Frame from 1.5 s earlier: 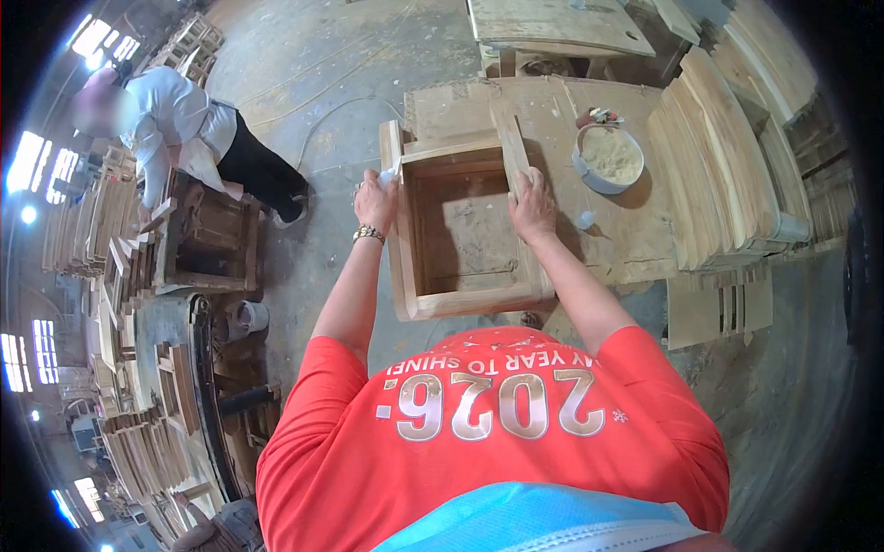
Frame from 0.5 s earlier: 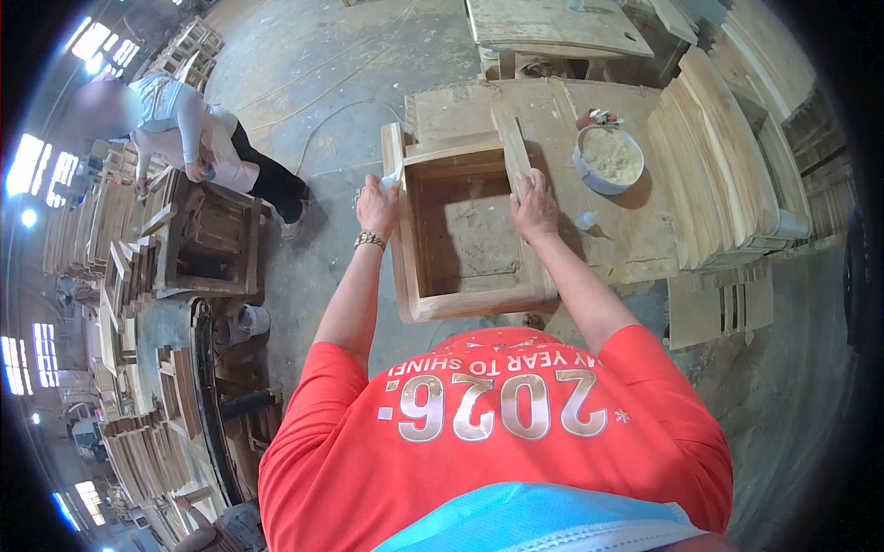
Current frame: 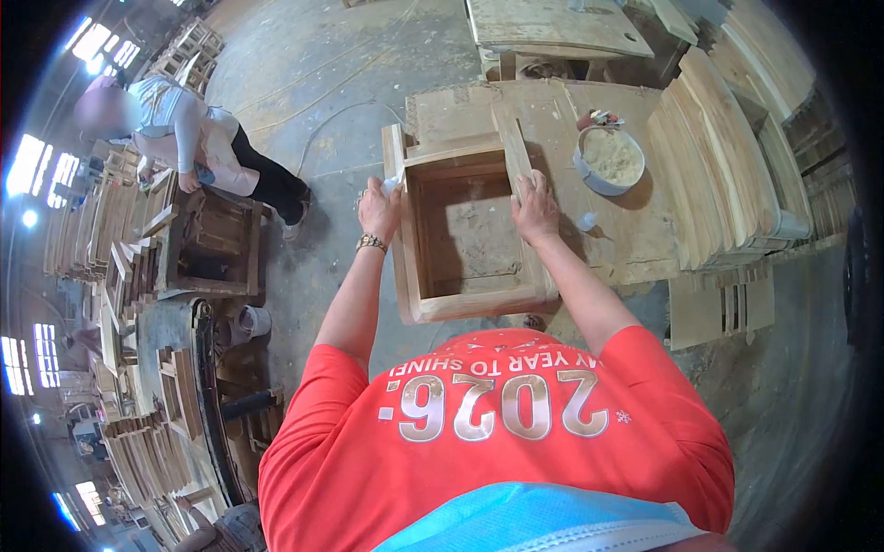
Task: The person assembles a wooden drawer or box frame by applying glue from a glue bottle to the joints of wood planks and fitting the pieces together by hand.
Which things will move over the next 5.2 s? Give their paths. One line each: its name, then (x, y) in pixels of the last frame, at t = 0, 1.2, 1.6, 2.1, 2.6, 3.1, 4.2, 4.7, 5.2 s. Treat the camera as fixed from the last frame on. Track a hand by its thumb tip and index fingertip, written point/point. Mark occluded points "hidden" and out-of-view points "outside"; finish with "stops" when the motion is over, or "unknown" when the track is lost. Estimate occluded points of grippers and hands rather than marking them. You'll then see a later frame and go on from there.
small white glue bottle: (389, 185) (390, 184) (390, 183) (395, 184) (446, 232) (456, 256) (463, 258) (512, 247) (585, 205)
small white glue bottle: (587, 221) (587, 221) (587, 221) (587, 221) (587, 221) (587, 221) (587, 221) (587, 221) (603, 233)
left hand: (399, 188)/(380, 185) (399, 186)/(381, 184) (399, 186)/(381, 183) (406, 187)/(395, 181) (455, 242)/(443, 227) (465, 269)/(461, 256) (476, 273)/(473, 249) (528, 263)/(522, 239) (594, 217)/(587, 195)

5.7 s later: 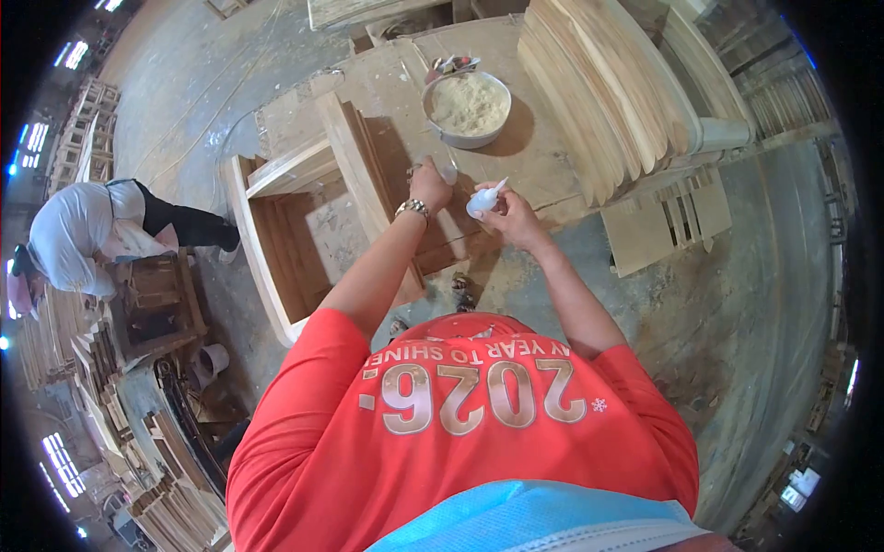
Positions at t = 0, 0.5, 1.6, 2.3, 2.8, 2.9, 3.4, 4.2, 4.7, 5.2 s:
small white glue bottle: (483, 201) (348, 231) (237, 219) (235, 217) (236, 219) (237, 218) (234, 238) (244, 244) (242, 249) (243, 252)
left hand: (441, 181)/(433, 159) (352, 255)/(330, 224) (234, 233)/(225, 229) (232, 230)/(225, 229) (233, 232)/(226, 232) (235, 230)/(228, 231) (230, 251)/(225, 252) (237, 254)/(232, 258) (236, 257)/(228, 261) (236, 255)/(225, 257)
right hand: (478, 214)/(478, 191) (341, 231)/(343, 219) (354, 235)/(350, 205) (353, 234)/(352, 210) (347, 234)/(349, 206) (347, 234)/(348, 207) (339, 239)/(341, 206) (306, 261)/(322, 215) (325, 249)/(335, 206) (333, 249)/(335, 208)

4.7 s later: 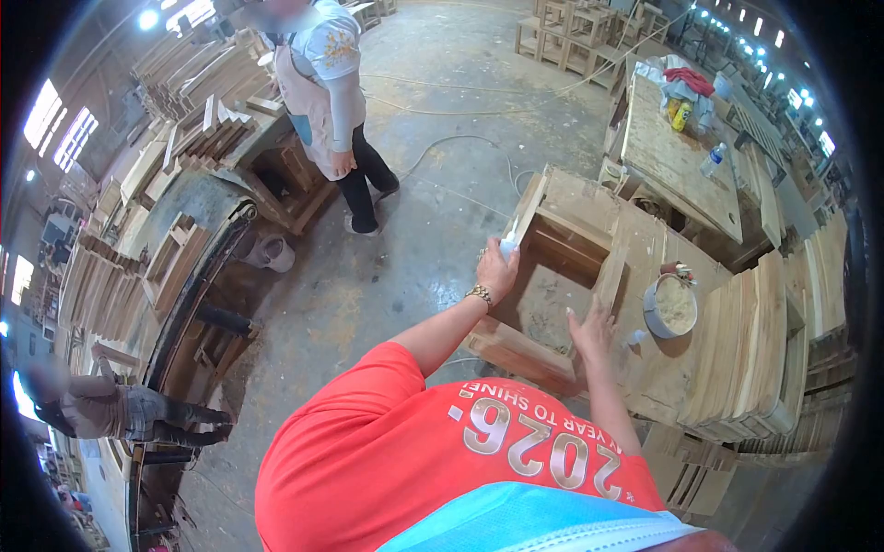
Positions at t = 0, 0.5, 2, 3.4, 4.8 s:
small white glue bottle: (508, 246) (514, 251) (600, 251) (600, 247) (476, 298)
left hand: (517, 249)/(499, 241) (524, 250)/(508, 239) (602, 259)/(590, 249) (602, 256)/(590, 247) (478, 302)/(477, 302)
right hand: (575, 313)/(603, 297) (575, 318)/(600, 297) (582, 315)/(600, 298) (582, 315)/(599, 298) (488, 321)/(496, 290)

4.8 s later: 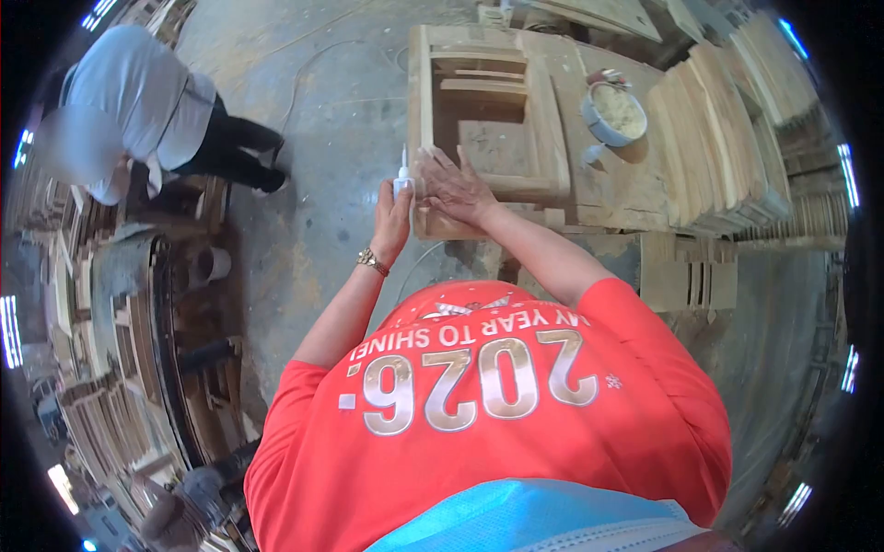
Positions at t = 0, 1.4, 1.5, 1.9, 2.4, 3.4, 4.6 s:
small white glue bottle: (403, 182) (391, 193) (388, 192) (366, 205) (317, 242) (323, 236) (350, 214)
left hand: (407, 185)/(407, 186) (396, 193)/(394, 191) (392, 192)/(390, 190) (369, 205)/(371, 203) (321, 243)/(324, 238) (326, 238)/(331, 231) (353, 216)/(357, 209)
right hand: (430, 200)/(421, 163) (574, 107)/(576, 111) (532, 135)/(535, 136) (455, 159)/(461, 154) (453, 190)/(456, 182) (453, 193)/(443, 154) (474, 185)/(472, 141)

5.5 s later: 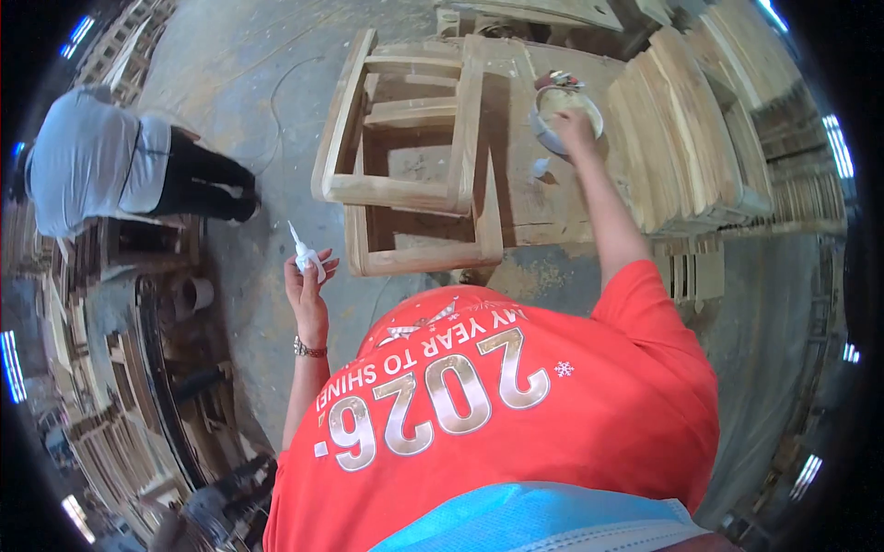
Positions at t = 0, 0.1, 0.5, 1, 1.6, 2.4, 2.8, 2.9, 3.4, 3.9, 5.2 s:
small white glue bottle: (305, 258) (306, 258) (317, 256) (313, 253) (287, 275) (275, 277) (277, 278) (278, 278) (289, 272) (281, 278) (322, 243)
left hand: (308, 261)/(310, 252) (310, 261)/(311, 253) (319, 257)/(321, 250) (314, 256)/(319, 249) (286, 277)/(293, 269) (275, 280)/(280, 271) unknown
right hand: (548, 124)/(552, 117) (569, 126)/(575, 124) (561, 119)/(568, 119) (439, 212)/(443, 205) (437, 216)/(421, 181) (428, 211)/(419, 168) (437, 218)/(422, 169) (435, 219)/(424, 168) (394, 215)/(386, 161) (418, 216)/(392, 168) (564, 127)/(567, 128)

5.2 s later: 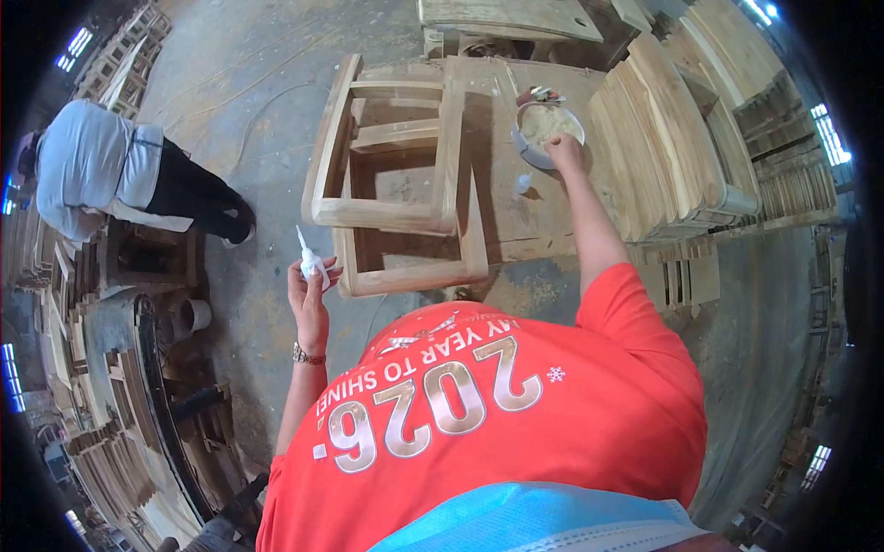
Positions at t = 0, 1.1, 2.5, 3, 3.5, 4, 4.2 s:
small white glue bottle: (311, 264) (317, 265) (290, 286) (290, 283) (287, 287) (257, 336) (257, 328)
left hand: (315, 269)/(317, 260) (321, 267)/(322, 260) (293, 290)/(297, 282) (291, 285)/(296, 277) (290, 291)/(294, 282) (259, 338)/(261, 329) (259, 330)/(261, 321)
right hand: (544, 142)/(548, 143) (426, 211)/(428, 191) (431, 238)/(412, 191) (403, 239)/(390, 188) (326, 237)/(304, 210) (331, 273)/(326, 256) (349, 271)/(327, 249)

